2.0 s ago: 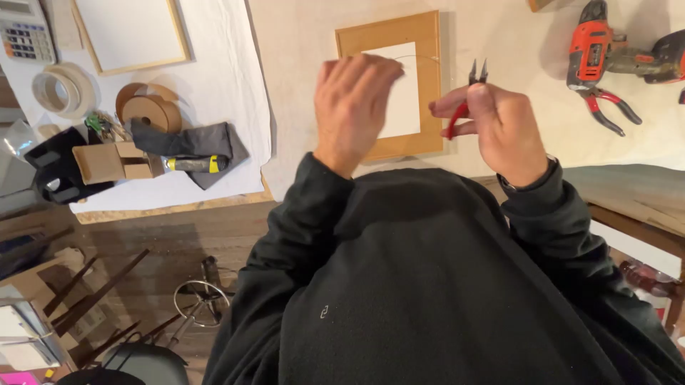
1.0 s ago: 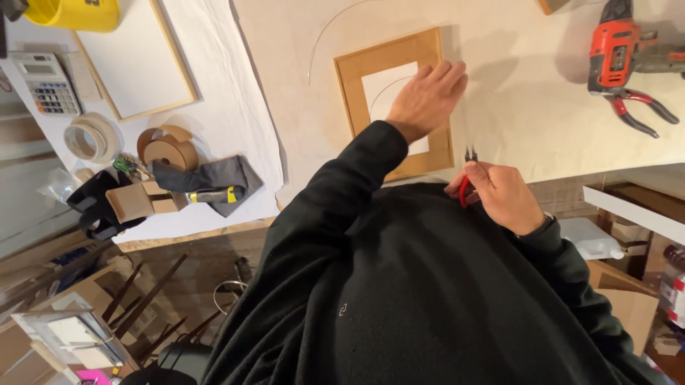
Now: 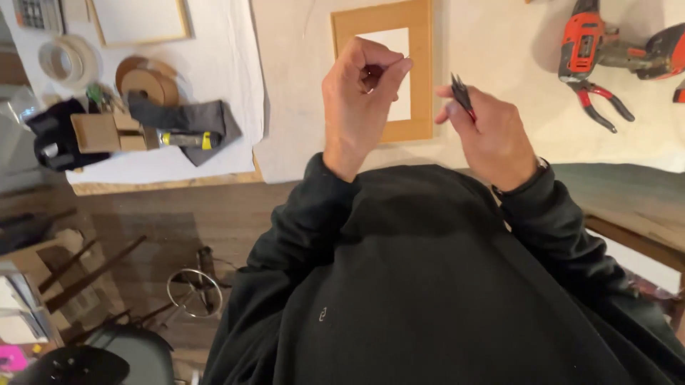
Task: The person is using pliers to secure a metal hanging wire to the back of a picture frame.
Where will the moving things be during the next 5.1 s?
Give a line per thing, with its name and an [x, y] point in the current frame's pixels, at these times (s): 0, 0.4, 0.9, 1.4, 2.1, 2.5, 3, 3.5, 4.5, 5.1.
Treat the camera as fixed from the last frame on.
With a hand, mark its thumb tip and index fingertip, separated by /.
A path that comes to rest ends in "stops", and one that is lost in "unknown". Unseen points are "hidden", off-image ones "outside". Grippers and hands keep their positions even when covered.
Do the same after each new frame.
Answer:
small red-handled round-nose pliers: [462, 98] [419, 117] [415, 125] [415, 128] [420, 129] [417, 135] [423, 147] [422, 149] [430, 157] [436, 155]
thin curved metal wire: [411, 64] [372, 135] [373, 147] [376, 146] [378, 156] [381, 156] [372, 112] [364, 116] [352, 107] [378, 163]
left hand: [405, 67]/[394, 68] [397, 112]/[386, 115] [390, 123]/[383, 123] [395, 127]/[388, 126] [392, 134]/[399, 123] [391, 131]/[393, 128] [393, 145]/[389, 143] [400, 149]/[395, 146] [405, 145]/[407, 148] [412, 154]/[409, 154]
right hand: [453, 108]/[440, 94] [411, 128]/[408, 120] [406, 130]/[417, 129] [403, 133]/[421, 138] [414, 135]/[427, 137] [414, 142]/[427, 146] [419, 158]/[424, 183] [415, 160]/[428, 192] [415, 167]/[424, 196] [418, 158]/[425, 183]

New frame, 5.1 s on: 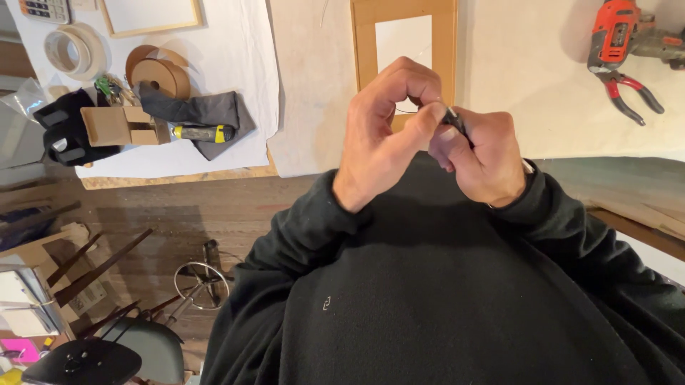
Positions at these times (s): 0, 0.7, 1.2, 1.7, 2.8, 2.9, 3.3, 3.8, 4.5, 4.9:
small red-handled round-nose pliers: [457, 124] [450, 118] [449, 117] [448, 113] [442, 117] [440, 118] [441, 115] [477, 88] [509, 67] [467, 94]
thin curved metal wire: [412, 109] [431, 112] [434, 109] [437, 103] [431, 108] [429, 109] [426, 106] [422, 87] [502, 14] [488, 56]
left hand: [436, 117]/[433, 116] [423, 114]/[425, 121] [428, 107]/[428, 107] [427, 94]/[427, 88] [417, 107]/[418, 104] [405, 108]/[424, 110] [420, 105]/[421, 113] [382, 95]/[386, 95] [464, 156]/[436, 90] [451, 123]/[455, 69]
right hand: [438, 127]/[444, 155] [439, 126]/[452, 138] [437, 123]/[447, 146] [439, 118]/[447, 158] [437, 123]/[444, 160] [436, 121]/[445, 167] [433, 124]/[446, 139] [476, 91]/[471, 139] [539, 61]/[487, 95] [496, 82]/[456, 87]

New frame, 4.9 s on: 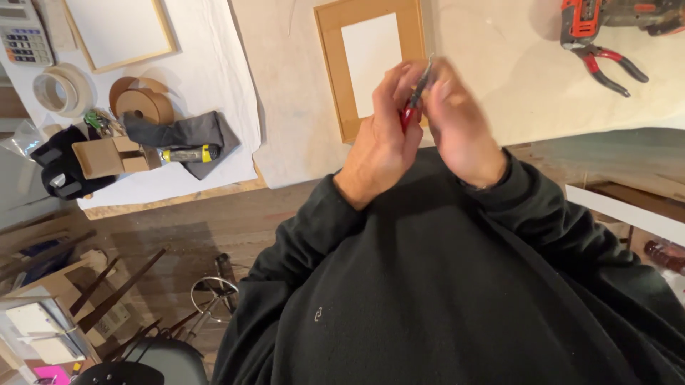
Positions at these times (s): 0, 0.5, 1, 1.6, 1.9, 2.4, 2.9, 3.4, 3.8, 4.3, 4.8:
small red-handled round-nose pliers: [418, 92] [413, 100] [395, 105] [410, 131] [402, 126] [369, 140] [368, 142] [399, 182] [369, 159] [366, 162] [371, 166]
large red-and-black pliers: [607, 64] [607, 64] [572, 76] [584, 122] [479, 130] [424, 146] [424, 149] [407, 161] [411, 141] [418, 153] [420, 158]
thin curved metal wire: [432, 51] [506, 24] [471, 42] [480, 73] [464, 75] [437, 82] [438, 83] [479, 136] [422, 103] [415, 92] [427, 95]
left hand: [413, 120]/[404, 68] [420, 113]/[417, 101] [408, 106]/[390, 123] [438, 142]/[396, 131] [427, 136]/[371, 116] [397, 147]/[334, 130] [398, 151]/[332, 133] [421, 208]/[376, 167] [393, 154]/[329, 141] [380, 143]/[318, 158] [384, 152]/[328, 150]
right hand: [437, 80]/[405, 87] [474, 63]/[431, 66] [562, 100]/[580, 73] [553, 129]/[535, 138] [468, 153]/[451, 139] [422, 161]/[431, 150] [421, 162]/[444, 160] [374, 158]/[390, 128] [406, 145]/[398, 123] [416, 151]/[414, 138] [417, 158]/[420, 153]

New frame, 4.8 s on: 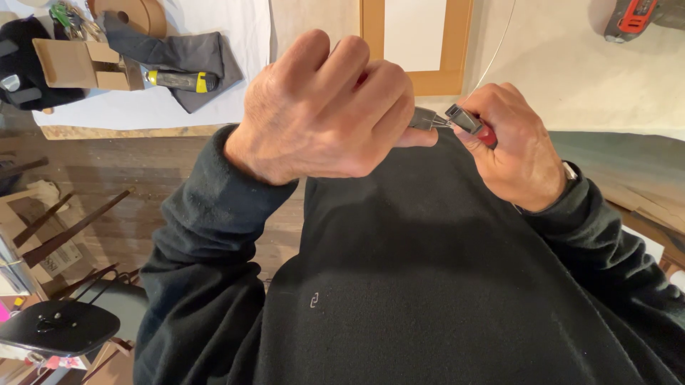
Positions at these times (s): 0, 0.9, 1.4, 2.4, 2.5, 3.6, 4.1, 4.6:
small red-handled round-nose pliers: [424, 119] [418, 117] [421, 119] [418, 117] [418, 118] [424, 109] [407, 55] [375, 48]
large red-and-black pliers: [471, 123] [468, 124] [468, 125] [464, 111] [462, 111] [461, 113] [510, 77] [546, 74]
thin curved metal wire: [498, 48] [500, 53] [507, 57] [512, 53] [512, 52] [529, 50] [521, 0] outside
left hand: [445, 104]/[376, 92] [446, 132]/[384, 86] [452, 143]/[391, 100] [454, 142]/[416, 109] [453, 143]/[416, 109] [455, 131]/[428, 106] [398, 54]/[407, 96] [388, 57]/[384, 80]
right hand: [451, 128]/[459, 122] [446, 124]/[447, 110] [444, 123]/[447, 119] [432, 104]/[436, 93] [431, 107]/[434, 95] [420, 119]/[433, 106] [502, 89]/[517, 79] [534, 92]/[561, 70]

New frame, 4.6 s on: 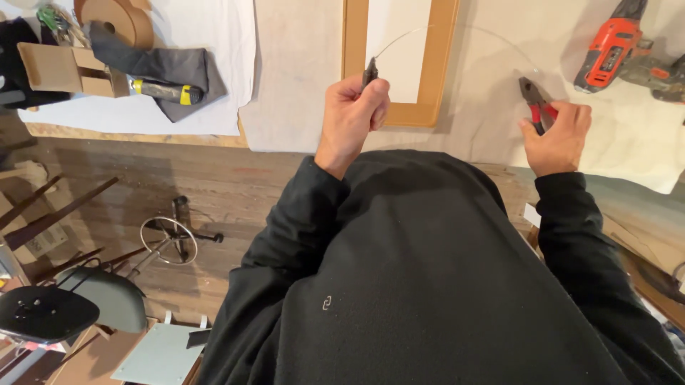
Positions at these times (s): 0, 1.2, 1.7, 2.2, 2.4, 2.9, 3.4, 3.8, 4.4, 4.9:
small red-handled round-nose pliers: [370, 75] outside outside [317, 43] [330, 57] [399, 105] [424, 126] [420, 142] [426, 150] [429, 148]
large red-and-black pliers: [537, 106] hidden hidden hidden [572, 131] [572, 131] [572, 131] [572, 131] [554, 118] [529, 143]
thin curved metal wire: [460, 26] hidden hidden hidden hidden [527, 42] stops
thin curved metal wire: hidden outside outside outside outside [558, 55] [578, 81] [532, 80] [527, 97] [534, 94]
left hand: [382, 85]/[377, 107] outside/[360, 4] [353, 6]/[353, 19] [327, 57]/[332, 62] [340, 73]/[349, 77] [410, 123]/[411, 110] [434, 138]/[432, 123] [448, 154]/[421, 143] [457, 171]/[414, 148] [461, 173]/[417, 150]
right hand: [524, 123]/[551, 104] outside unknown

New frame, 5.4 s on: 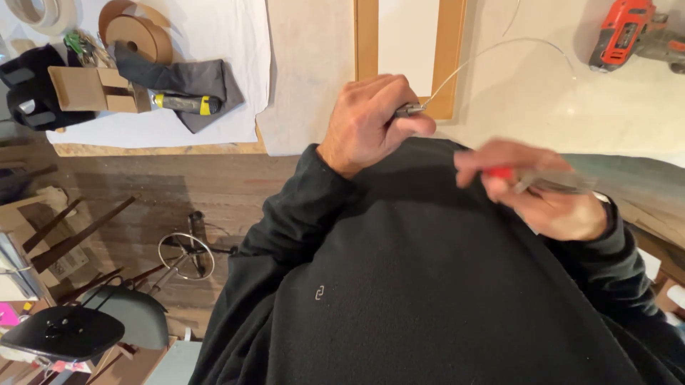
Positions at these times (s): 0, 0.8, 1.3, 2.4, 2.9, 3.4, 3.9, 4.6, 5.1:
small red-handled round-nose pliers: [407, 110] [400, 96] [397, 100] [423, 116] [421, 111] [407, 108] stops
large red-and-black pliers: [519, 178] [445, 133] [434, 110] [445, 75] [446, 65] [445, 113] [446, 121] stops
thin curved metal wire: [503, 43] [490, 30] [491, 27] [546, 112] [572, 112] [508, 24] [508, 33] stops
left hand: [440, 127]/[404, 114] [431, 109]/[396, 103] [425, 111]/[390, 106] [436, 129]/[415, 158] [435, 125]/[414, 147] [437, 125]/[391, 107] [434, 137]/[387, 109] stops
right hand: [491, 190]/[465, 171] [436, 150]/[430, 138] [421, 132]/[421, 123] [416, 52]/[426, 49] [427, 58]/[431, 32] [407, 126]/[420, 110] [420, 142]/[427, 146] [419, 144]/[419, 140] [423, 147]/[421, 141]

